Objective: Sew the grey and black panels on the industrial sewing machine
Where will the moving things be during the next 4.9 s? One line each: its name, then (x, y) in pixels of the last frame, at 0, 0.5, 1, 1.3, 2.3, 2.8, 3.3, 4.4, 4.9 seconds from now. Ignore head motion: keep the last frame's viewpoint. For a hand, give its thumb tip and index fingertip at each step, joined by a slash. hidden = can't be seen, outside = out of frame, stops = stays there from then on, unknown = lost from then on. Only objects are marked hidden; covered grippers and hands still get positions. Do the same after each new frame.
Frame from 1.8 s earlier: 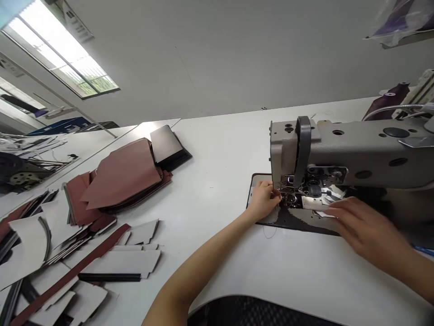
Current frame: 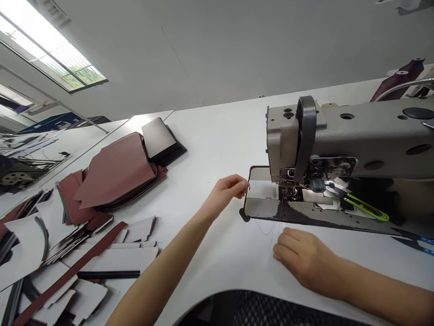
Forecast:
grey panel with maroon reverse side: (115, 169) (115, 169) (115, 169) (115, 169) (115, 169) hidden hidden (243, 175) (247, 164)
thin sewing thread: (261, 192) (275, 196) (246, 158) (227, 167) (215, 171) (215, 171) hidden hidden hidden
left hand: (264, 195)/(258, 205) (273, 204)/(270, 210) (222, 126)/(227, 132) (228, 154)/(227, 156) (166, 188)/(169, 181) unknown
right hand: (275, 251)/(279, 258) (299, 208)/(295, 198) (291, 205)/(288, 197) (308, 206)/(302, 197) unknown

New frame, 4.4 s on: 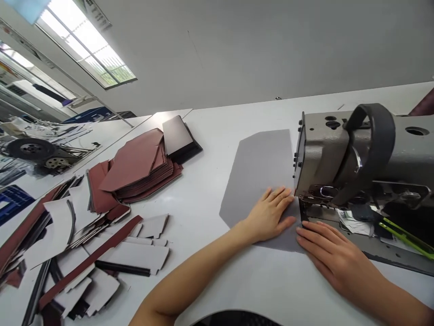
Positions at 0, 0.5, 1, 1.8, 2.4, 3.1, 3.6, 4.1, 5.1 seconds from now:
grey panel with maroon reverse side: (261, 181) (267, 171) (270, 171) (269, 166) (254, 165) stops
black rectangular panel: (177, 134) (177, 134) (177, 134) (177, 134) (177, 134) (177, 131) (281, 154) (284, 165) (274, 165)
left hand: (295, 217)/(297, 202) (298, 208)/(296, 200) (298, 228)/(301, 207) (297, 211)/(303, 198) (229, 163)/(230, 161) (176, 146)/(173, 144) (256, 180)/(270, 178) (258, 199)/(273, 194) (258, 205)/(269, 199)
right hand: (314, 250)/(296, 241) (316, 240)/(302, 227) (318, 237)/(303, 232) (316, 238)/(303, 223) unknown

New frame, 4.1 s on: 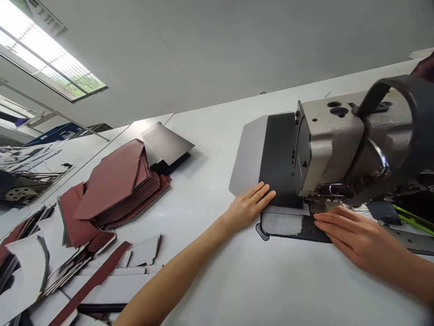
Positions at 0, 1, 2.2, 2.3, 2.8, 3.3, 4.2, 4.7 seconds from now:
grey panel with maroon reverse side: (256, 161) (254, 169) (261, 176) (259, 177) (256, 176) (256, 173) (253, 176) (252, 177)
black rectangular panel: (280, 160) (270, 162) stops
left hand: (259, 202)/(273, 194) (260, 209)/(270, 200) (268, 215)/(274, 209) (278, 216)/(277, 213) (297, 216)/(296, 206) (295, 218)/(301, 205) (294, 206)/(290, 205) (290, 207)/(305, 206)
right hand: (333, 232)/(315, 225) (326, 222)/(307, 218) (323, 210)/(319, 221) (321, 209)/(316, 218) (313, 215)/(309, 211) (319, 214)/(307, 213) (310, 207)/(314, 212) (325, 210)/(320, 211)

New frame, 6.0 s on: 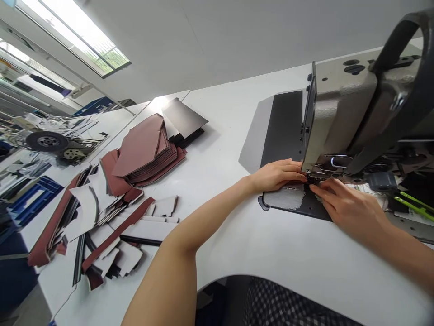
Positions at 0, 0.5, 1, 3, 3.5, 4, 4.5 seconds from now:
grey panel with maroon reverse side: (263, 138) (263, 136) (238, 181) (245, 237) (241, 230) (236, 228) (237, 228)
black rectangular panel: (283, 132) (283, 133) (248, 164) (248, 206) (248, 203) (239, 204) (239, 205)
left hand: (299, 181)/(306, 183) (296, 181)/(308, 185) (298, 189)/(307, 183) (287, 251)/(304, 234) (282, 244)/(303, 233) (288, 245)/(300, 228) (297, 245)/(305, 221)

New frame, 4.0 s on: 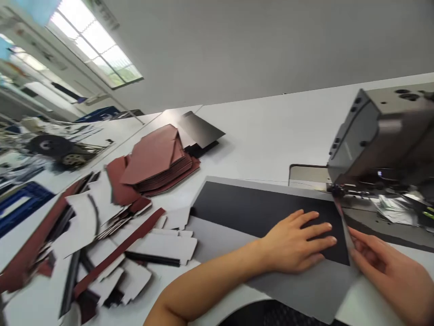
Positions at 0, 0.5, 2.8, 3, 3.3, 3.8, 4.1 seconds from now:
grey panel with maroon reverse side: (261, 243) (266, 242) (281, 241) (275, 242) (273, 239) stops
black rectangular panel: (264, 216) (265, 216) (279, 216) (269, 215) stops
left hand: (326, 261)/(334, 242) (336, 260)/(339, 234) (352, 271)/(338, 233) (351, 267)/(337, 230) (352, 266)/(338, 226) (353, 267)/(337, 222) (355, 265)/(340, 221)

